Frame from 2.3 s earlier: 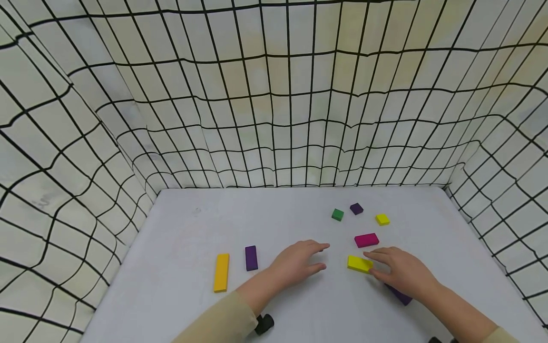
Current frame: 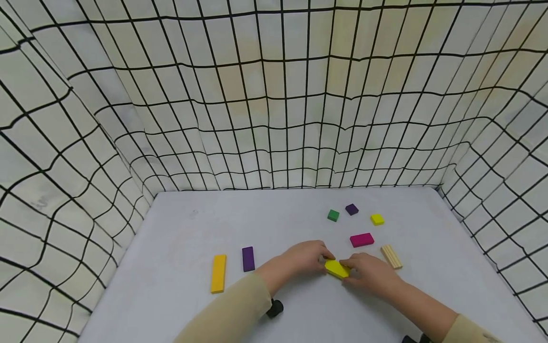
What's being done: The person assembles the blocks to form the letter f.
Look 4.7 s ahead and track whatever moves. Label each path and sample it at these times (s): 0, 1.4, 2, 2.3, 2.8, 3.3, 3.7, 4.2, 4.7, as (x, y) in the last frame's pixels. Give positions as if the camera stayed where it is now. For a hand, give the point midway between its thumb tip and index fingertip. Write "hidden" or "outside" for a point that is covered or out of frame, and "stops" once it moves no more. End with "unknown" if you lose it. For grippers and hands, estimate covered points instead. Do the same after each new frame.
yellow rectangular block: (337, 270) (317, 284) (315, 285) (314, 286) (314, 285) (312, 288) (309, 291) stops
left hand: (319, 265) (302, 274) (300, 273) (299, 280) (300, 284) (298, 286) (296, 289) (295, 290) (285, 284)
right hand: (331, 273) (312, 289) (312, 285) (309, 281) (306, 282) (303, 285) (301, 287) stops

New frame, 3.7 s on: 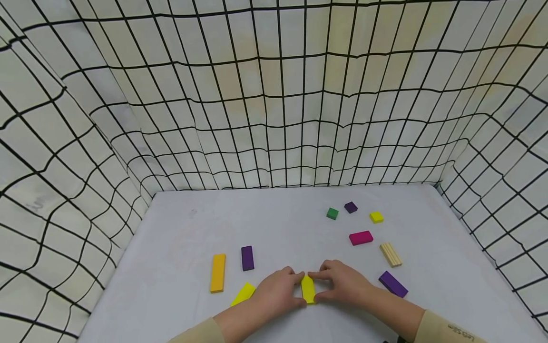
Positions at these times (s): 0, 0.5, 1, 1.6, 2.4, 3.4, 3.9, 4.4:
yellow rectangular block: (244, 294) (244, 294) (244, 294) (244, 294) (244, 294) (243, 300) (248, 300) (268, 280)
left hand: (295, 288) (294, 289) (284, 283) (244, 284) (236, 295) (236, 297) (241, 294) (259, 272)

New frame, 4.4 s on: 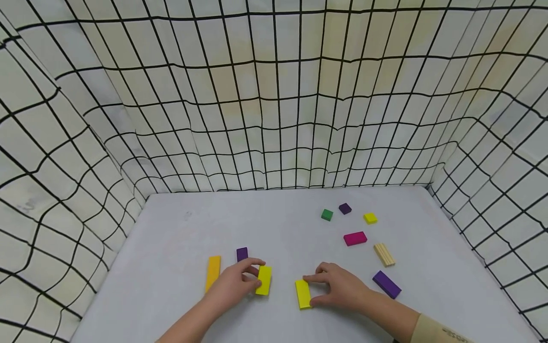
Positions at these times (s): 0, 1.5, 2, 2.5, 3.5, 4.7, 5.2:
yellow rectangular block: (264, 280) (298, 267) stops
left hand: (254, 273) (288, 261) (289, 262) (289, 265) (290, 267) (262, 255) (223, 257)
right hand: (294, 291) (295, 292) (295, 292) (295, 293) (293, 280) stops

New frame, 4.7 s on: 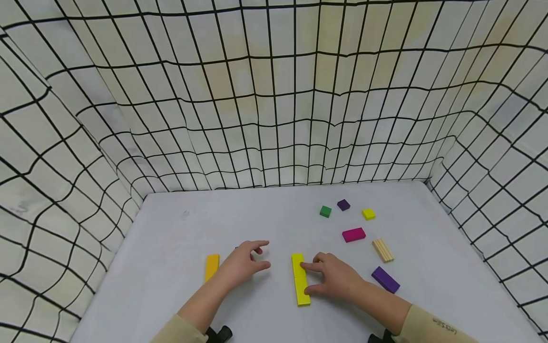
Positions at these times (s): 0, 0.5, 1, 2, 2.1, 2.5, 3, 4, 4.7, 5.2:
long orange block: (211, 268) (211, 268) (211, 268) (212, 273) (213, 273) (214, 272) (215, 271) (218, 252) (255, 236) (279, 229)
left hand: (260, 253) (221, 256) (205, 262) (205, 266) (205, 266) (205, 266) (204, 264) (206, 243) (241, 226) (266, 219)

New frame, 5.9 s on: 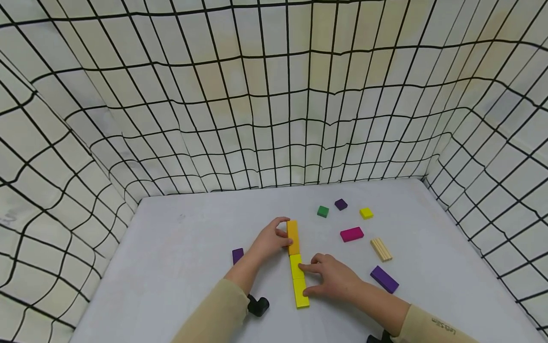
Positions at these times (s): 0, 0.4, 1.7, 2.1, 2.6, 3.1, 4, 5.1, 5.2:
left hand: (281, 229) (281, 230) (280, 233) (280, 234) (280, 234) (278, 229) (260, 230) (229, 254) (230, 258)
right hand: (290, 280) (290, 281) (290, 280) (289, 270) stops

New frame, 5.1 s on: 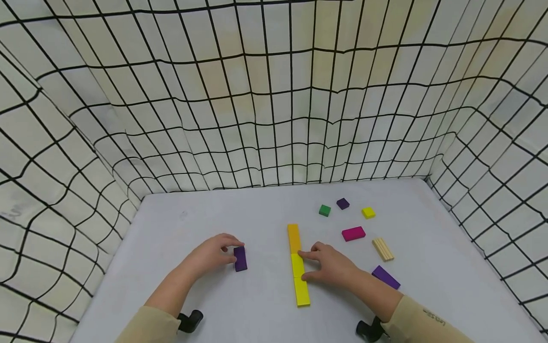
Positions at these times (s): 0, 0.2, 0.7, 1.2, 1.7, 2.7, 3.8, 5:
dark purple rectangular block: (241, 259) (241, 259) (241, 262) (241, 263) (240, 265) (253, 248) (276, 228) (278, 229)
left hand: (230, 252) (231, 256) (234, 260) (233, 262) (231, 264) (246, 249) (268, 230) (269, 229)

